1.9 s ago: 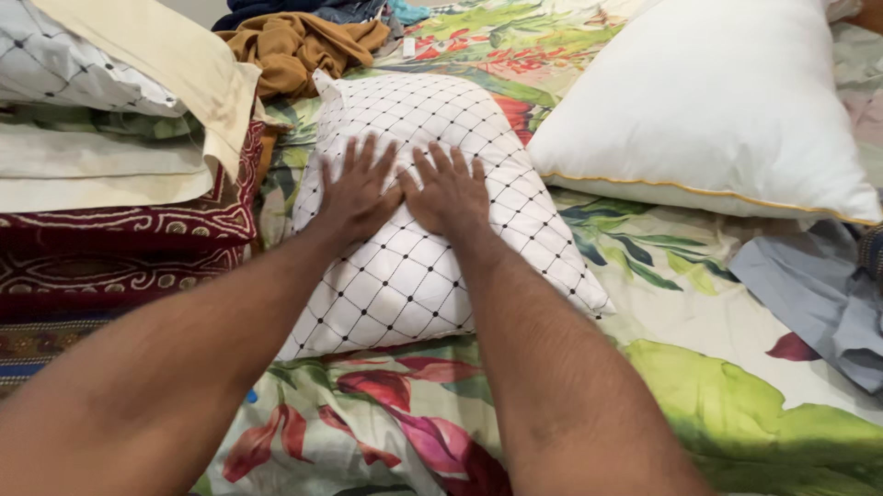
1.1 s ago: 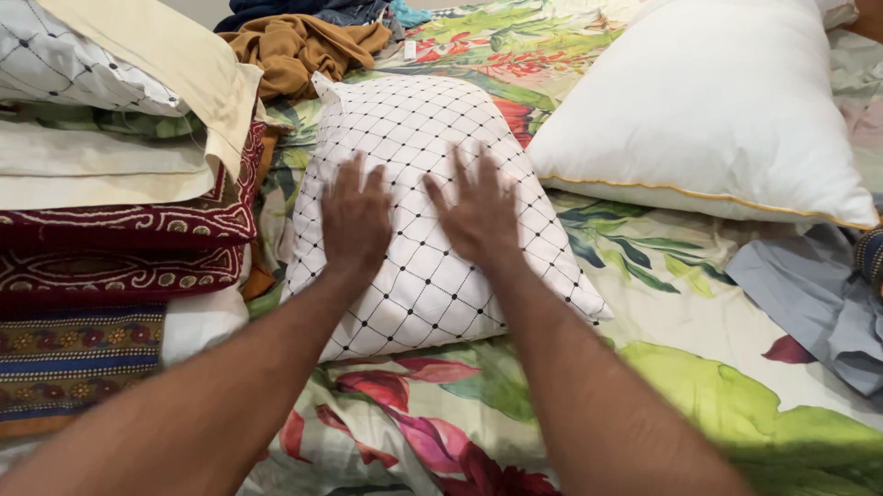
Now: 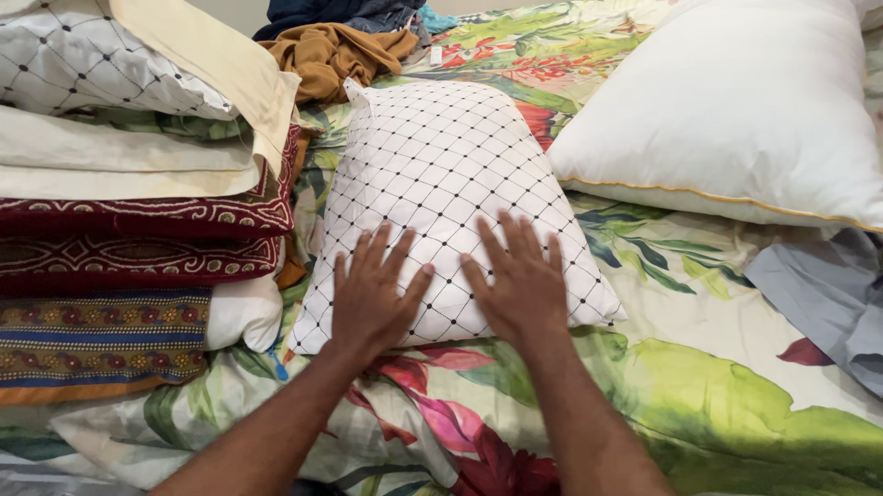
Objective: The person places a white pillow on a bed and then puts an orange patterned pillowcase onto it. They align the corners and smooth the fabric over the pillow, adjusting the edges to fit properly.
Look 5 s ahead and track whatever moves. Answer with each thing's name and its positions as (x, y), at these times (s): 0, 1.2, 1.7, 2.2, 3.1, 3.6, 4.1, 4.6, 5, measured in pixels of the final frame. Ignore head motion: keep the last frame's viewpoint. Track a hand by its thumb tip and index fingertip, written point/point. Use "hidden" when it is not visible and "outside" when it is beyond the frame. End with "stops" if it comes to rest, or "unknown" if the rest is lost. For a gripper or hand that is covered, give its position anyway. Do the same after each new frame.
left hand: (430, 270)/(410, 226) (383, 256)/(365, 226) (426, 221)/(402, 188) (393, 240)/(351, 215) (389, 238)/(347, 214) (389, 235)/(349, 211) (388, 234)/(347, 212) (420, 133)/(401, 105) (417, 175)/(392, 154)
right hand: (464, 262)/(482, 216) (503, 236)/(533, 209) (432, 212)/(473, 172) (484, 213)/(530, 185) (485, 212)/(529, 185) unknown

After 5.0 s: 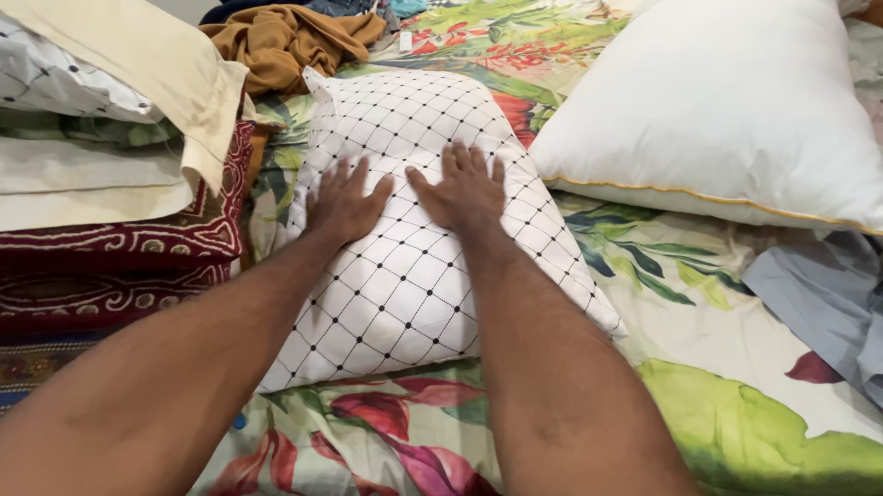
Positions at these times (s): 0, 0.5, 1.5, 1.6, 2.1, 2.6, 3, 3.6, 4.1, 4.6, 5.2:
orange patterned pillowcase: outside outside outside outside outside outside outside outside (677, 267) (471, 288) (602, 335)
left hand: (390, 182)/(362, 157) (370, 196)/(354, 181) (403, 269)/(374, 225) (403, 268)/(373, 225) (409, 290)/(368, 242) (446, 302)/(418, 252) (484, 288)/(455, 245) (529, 324)/(511, 271) (555, 353)/(553, 286) (433, 393)/(449, 328) (389, 224)/(414, 145)
right hand: (409, 174)/(449, 143) (395, 200)/(438, 154) (458, 269)/(494, 219) (469, 273)/(505, 224) (490, 278)/(522, 237) (515, 289)/(541, 254) (525, 292)/(551, 249) (568, 280)/(604, 248) (590, 328)/(662, 251) (492, 276)/(527, 224) (460, 124)/(491, 60)

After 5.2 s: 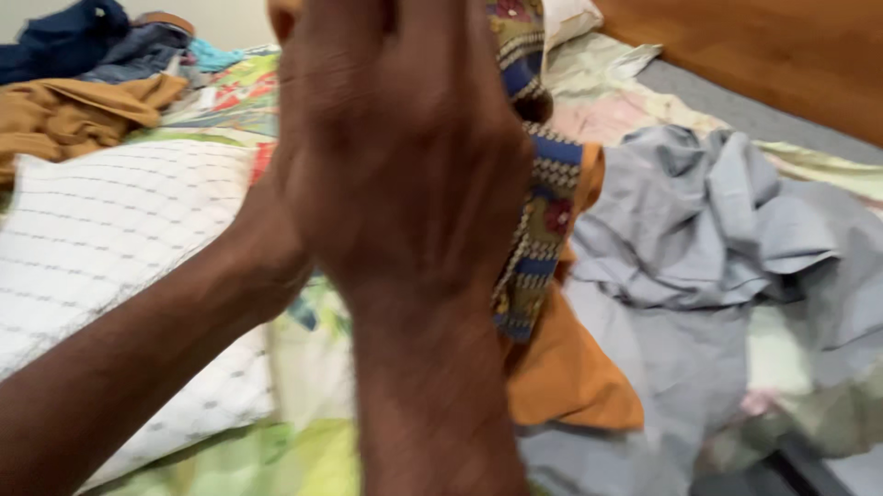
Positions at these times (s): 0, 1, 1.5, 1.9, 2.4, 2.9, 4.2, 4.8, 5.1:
orange patterned pillowcase: (545, 262) (426, 259) (381, 164) (424, 234) (441, 156) (426, 190) (445, 246) (440, 234) (443, 232)
left hand: (377, 158)/(396, 109) (303, 206)/(268, 186) (147, 1)/(142, 10) (363, 310)/(290, 215) outside (423, 240)/(422, 248) (359, 257)/(350, 280) (329, 201)/(338, 204) (357, 268)/(298, 229)
right hand: (422, 81)/(439, 38) (478, 225)/(484, 215) (601, 126)/(619, 136) (554, 176)/(541, 208) (549, 192)/(527, 182) (460, 237)/(483, 178) (598, 237)/(633, 246) (661, 286)/(690, 272) (618, 260)/(650, 251)

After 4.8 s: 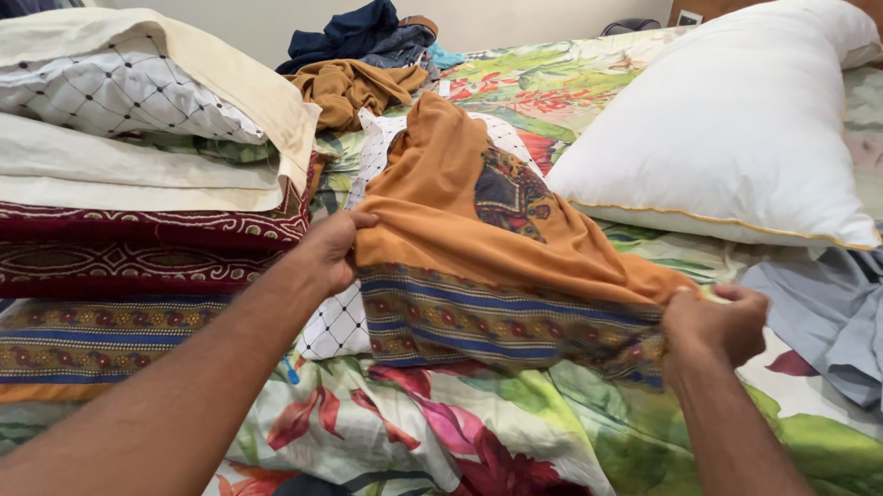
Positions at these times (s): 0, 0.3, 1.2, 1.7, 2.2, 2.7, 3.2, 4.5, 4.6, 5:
orange patterned pillowcase: (476, 248) (479, 247) (482, 245) (484, 231) (488, 236) (451, 211) (417, 204) (407, 155) (426, 140) (459, 210)
left hand: (376, 216)/(384, 218) (399, 278)/(347, 240) (416, 365)/(407, 287) (386, 264)/(391, 258) (371, 212)/(385, 205) (338, 183)/(350, 202) (359, 209)/(374, 213) (336, 50)/(358, 57) (333, 40)/(357, 48) (424, 203)/(367, 195)
right hand: (696, 306)/(727, 294) (651, 279)/(685, 271) (496, 301)/(494, 293) (482, 286)/(493, 288) (475, 312)/(484, 264) (549, 259)/(553, 262) (453, 252)/(457, 253) (488, 195)/(476, 200) (508, 195)/(509, 187) (496, 251)/(532, 215)

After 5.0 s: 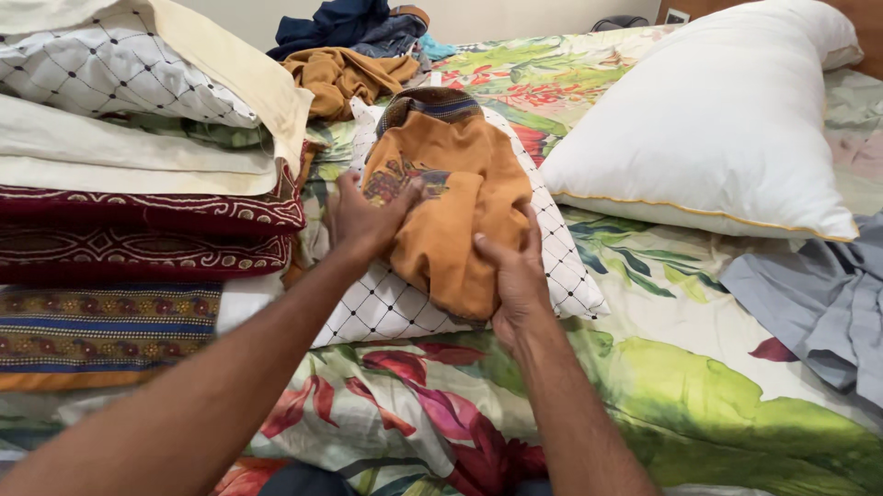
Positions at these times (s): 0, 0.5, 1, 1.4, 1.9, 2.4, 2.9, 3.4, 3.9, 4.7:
orange patterned pillowcase: (448, 200) (426, 153) (417, 205) (433, 202) (443, 183) (417, 186) (437, 231) (458, 231) (420, 206) (421, 210)
left hand: (413, 193)/(355, 186) (318, 48)/(328, 58) (394, 211)/(405, 225) (363, 182)/(315, 179) (422, 248)/(391, 189) (385, 93)/(376, 121) (405, 253)/(379, 219) (352, 189)/(360, 189) (466, 288)/(430, 222) (383, 235)/(359, 192)
right hand: (485, 241)/(520, 205) (533, 198)/(520, 187) (496, 208)/(497, 191) (541, 230)/(536, 242) (533, 176)/(570, 164) (456, 229)/(472, 187) (558, 194)/(525, 194) (607, 251)/(592, 242) (477, 213)/(502, 174) (502, 188)/(508, 196)

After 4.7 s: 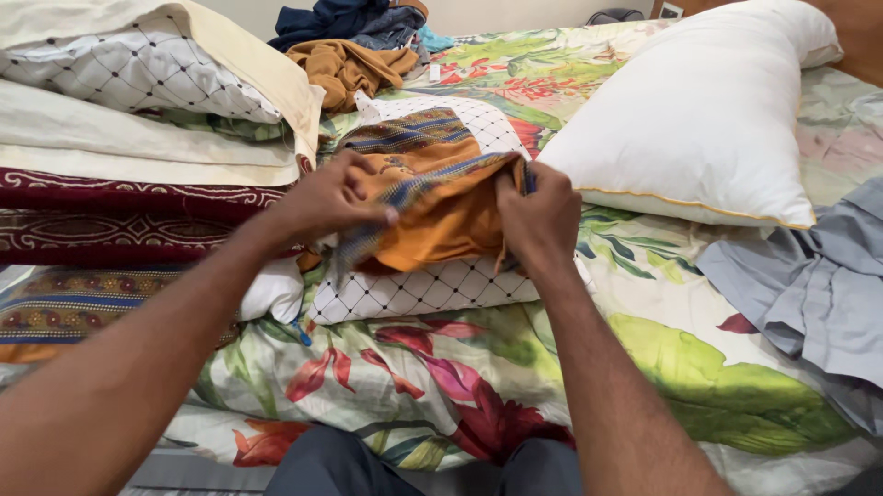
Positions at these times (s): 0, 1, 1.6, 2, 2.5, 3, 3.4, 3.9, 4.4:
orange patterned pillowcase: (428, 193) (420, 186) (449, 200) (449, 199) (430, 229) (428, 251) (428, 250) (448, 212) (419, 209)
left hand: (392, 215)/(368, 176) (310, 139)/(314, 139) (362, 201)/(358, 205) (310, 149)/(326, 145) (324, 193)/(315, 203) (312, 301)/(319, 297) (316, 308)/(316, 297) (356, 188)/(369, 185) (314, 108)/(344, 122)
right hand: (504, 172)/(509, 181) (524, 220)/(519, 191) (592, 188)/(577, 184) (615, 152)/(599, 194) (595, 140)/(565, 163) (519, 329)/(535, 284) (530, 334)/(555, 320) (564, 169)/(537, 174) (575, 151)/(519, 153)

